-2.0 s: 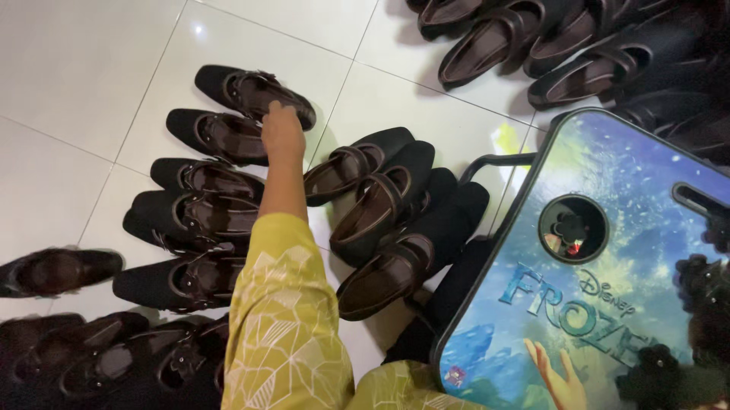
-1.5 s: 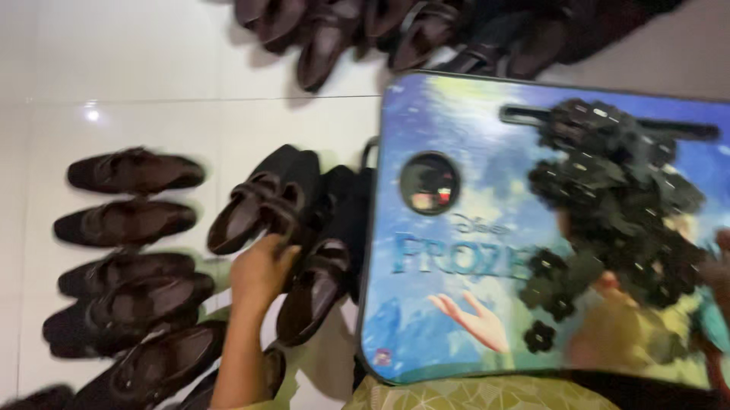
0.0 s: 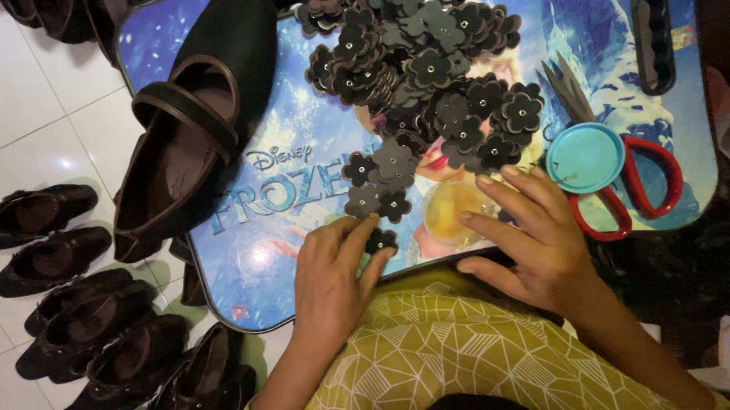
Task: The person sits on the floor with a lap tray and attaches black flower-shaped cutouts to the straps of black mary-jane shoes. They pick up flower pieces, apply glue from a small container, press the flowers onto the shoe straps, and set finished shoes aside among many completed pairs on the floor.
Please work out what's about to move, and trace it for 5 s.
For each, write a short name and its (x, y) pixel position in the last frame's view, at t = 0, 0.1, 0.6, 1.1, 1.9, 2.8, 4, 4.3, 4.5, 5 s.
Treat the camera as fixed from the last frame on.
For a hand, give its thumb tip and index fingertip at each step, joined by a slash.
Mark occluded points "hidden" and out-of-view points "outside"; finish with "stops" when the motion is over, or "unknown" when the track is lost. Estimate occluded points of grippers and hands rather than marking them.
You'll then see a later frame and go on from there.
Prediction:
black flower cutout with stud: hidden hidden hidden hidden hidden (448, 113) (381, 189) (394, 182) (378, 175) (378, 175)
left hand: (389, 253)/(372, 215) (387, 249)/(376, 220) (378, 190)/(367, 183) (439, 110)/(438, 90) (379, 185)/(366, 159) (363, 201)/(356, 187) (372, 188)/(376, 154) (355, 193)/(364, 160) (351, 203)/(344, 156) (355, 192)/(354, 181)
right hand: (464, 266)/(469, 216) (459, 263)/(466, 214) (522, 216)/(542, 180) (532, 203)/(560, 164) (500, 101)/outside (440, 142)/(461, 19) (410, 211)/(412, 85) (430, 168)/(437, 50) (429, 152)/(442, 36) (455, 158)/(492, 44)

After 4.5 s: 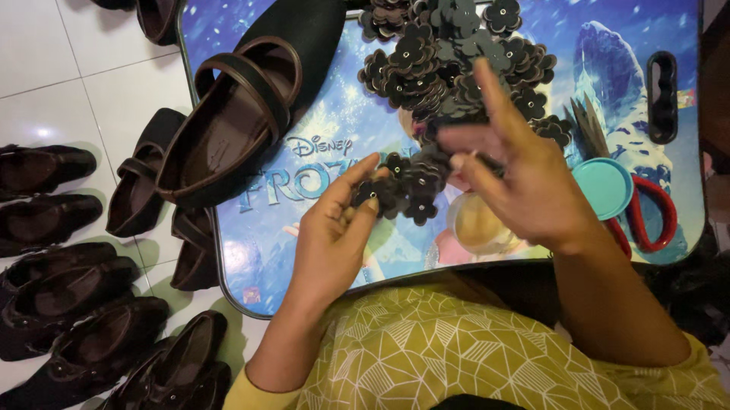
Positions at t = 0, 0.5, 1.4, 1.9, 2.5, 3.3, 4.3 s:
black flower cutout with stud: (420, 180) (420, 180) (409, 194) (421, 200) (427, 222) (456, 248) (448, 248)
left hand: (375, 205)/(373, 160) (378, 195)/(377, 185) (389, 200)/(394, 184) (396, 202)/(407, 192) (408, 224)/(401, 185) (431, 240)/(428, 198) (427, 237)/(419, 190)
right hand: (459, 167)/(490, 64) (484, 175)/(538, 78) (462, 261)/(476, 215) (472, 273)/(490, 234) (476, 294)/(500, 266) (486, 268)/(468, 253) (480, 262)/(463, 245)

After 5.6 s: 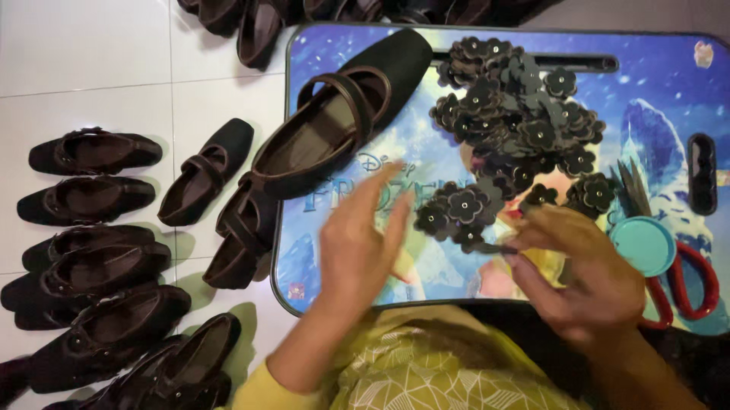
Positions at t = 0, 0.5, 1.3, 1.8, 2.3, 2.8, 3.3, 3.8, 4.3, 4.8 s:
black mary-jane shoe with brown trim: (340, 114) (339, 117) (372, 182) (374, 189) (375, 189) (367, 181) (378, 180) (374, 179) (351, 150) (357, 154)
black flower cutout with stud: (493, 248) (407, 197) (363, 234) (363, 232) (362, 231) (352, 205) (349, 202) (349, 209) hidden hidden
left hand: (408, 199)/(392, 166) (366, 148)/(351, 134) (380, 266)/(363, 229) (370, 241)/(366, 232) (366, 238)/(364, 230) (351, 207)/(340, 210) (358, 201)/(350, 199) (356, 207)/(332, 214) (383, 182)/(355, 183) (418, 224)/(417, 216)
right hand: (514, 253)/(533, 218) (430, 202)/(425, 122) (392, 236)/(350, 155) (389, 238)/(347, 158) (387, 235)/(349, 163) (493, 258)/(506, 138) (557, 314)/(592, 219) (569, 320)/(622, 247) (493, 307)/(514, 269) (501, 318)/(525, 280)

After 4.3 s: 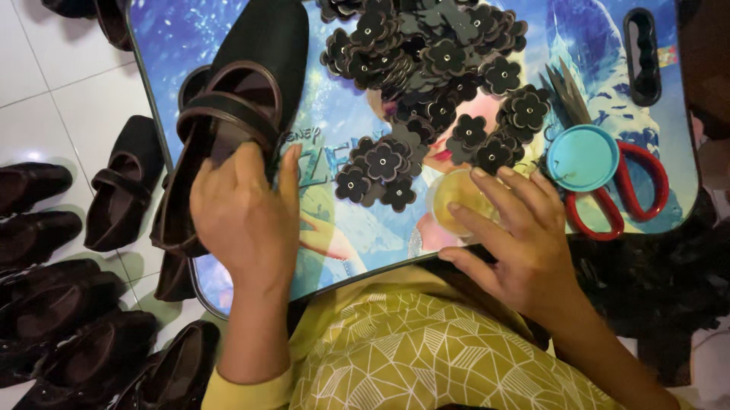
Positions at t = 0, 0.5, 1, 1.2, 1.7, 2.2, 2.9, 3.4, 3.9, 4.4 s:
black mary-jane shoe with brown trim: (237, 120) (235, 125) (235, 125) (235, 125) (235, 125) (235, 125) (235, 125) (235, 125) (235, 125) (223, 109)
black flower cutout with stud: (351, 184) (351, 184) (351, 184) (346, 187) (409, 216) (438, 233) (429, 228) (431, 237) (443, 236) (461, 219)
left hand: (293, 147)/(257, 157) (341, 186)/(333, 178) (360, 198)/(338, 166) (354, 196)/(340, 173) (407, 228)/(407, 205) (423, 248)/(395, 163) (411, 246)/(362, 157) (405, 246)/(363, 161) (356, 210)/(338, 151) (204, 85)/(199, 59)
right hand: (445, 252)/(457, 208) (454, 262)/(471, 216) (455, 262)/(481, 236) (458, 269)/(481, 242) (509, 266)/(488, 245) (471, 244)/(448, 225) (466, 257)/(439, 236) (496, 239)/(477, 226) (474, 239)/(479, 217) (490, 218)/(531, 170)

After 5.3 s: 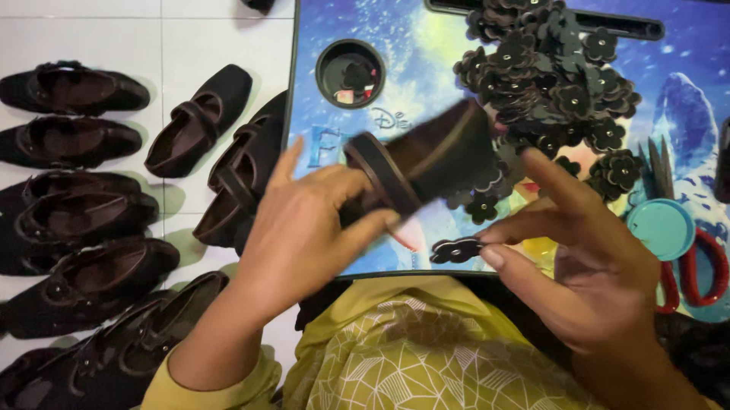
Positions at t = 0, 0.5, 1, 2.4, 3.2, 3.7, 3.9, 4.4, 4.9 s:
black mary-jane shoe with brown trim: (388, 173) (361, 198) (358, 198) (360, 189) (356, 178) (348, 170) (353, 160) (357, 153) (360, 153)
black flower cutout with stud: hidden hidden hidden (338, 145) (346, 135) (330, 132) (341, 114) (341, 111) (348, 110)
black flower cutout with stud: (456, 249) (401, 230) (403, 223) (397, 225) hidden hidden hidden (392, 180) (392, 189)
left hand: (385, 221)/(369, 200) (401, 276)/(378, 223) (405, 236)/(386, 223) (392, 234)/(371, 236) (385, 218)/(365, 213) (377, 201)/(350, 214) (381, 182)/(354, 195) (384, 190)/(358, 195) (430, 225)/(422, 211)
right hand: (492, 259)/(533, 155) (433, 230)/(433, 139) (432, 223)/(438, 133) (438, 249)/(443, 156) (395, 215)/(370, 139) (500, 274)/(623, 185) (514, 293)/(650, 218) (520, 287)/(639, 210) (546, 271)/(632, 217)

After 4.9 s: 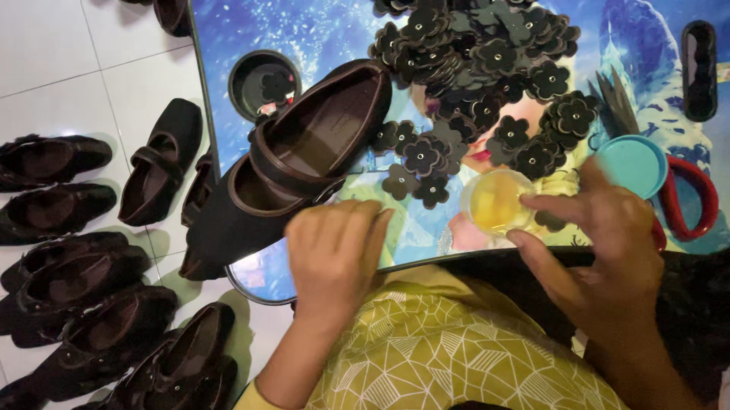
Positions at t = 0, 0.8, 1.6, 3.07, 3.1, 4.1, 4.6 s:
black flower cutout with stud: (431, 190) (431, 190) (410, 205) (458, 235) (460, 237) (456, 244) (449, 237)
left hand: (386, 216)/(372, 206) (404, 206)/(396, 185) (401, 206)/(398, 184) (436, 253)/(439, 203) (437, 256)/(440, 205) (433, 255)/(427, 191) (423, 254)/(416, 189)
right hand: (517, 235)/(585, 162) (484, 250)/(497, 212) (467, 253)/(489, 209) (497, 266)/(480, 244) (495, 264)/(476, 242) (492, 259)/(471, 238) (489, 265)/(466, 247)

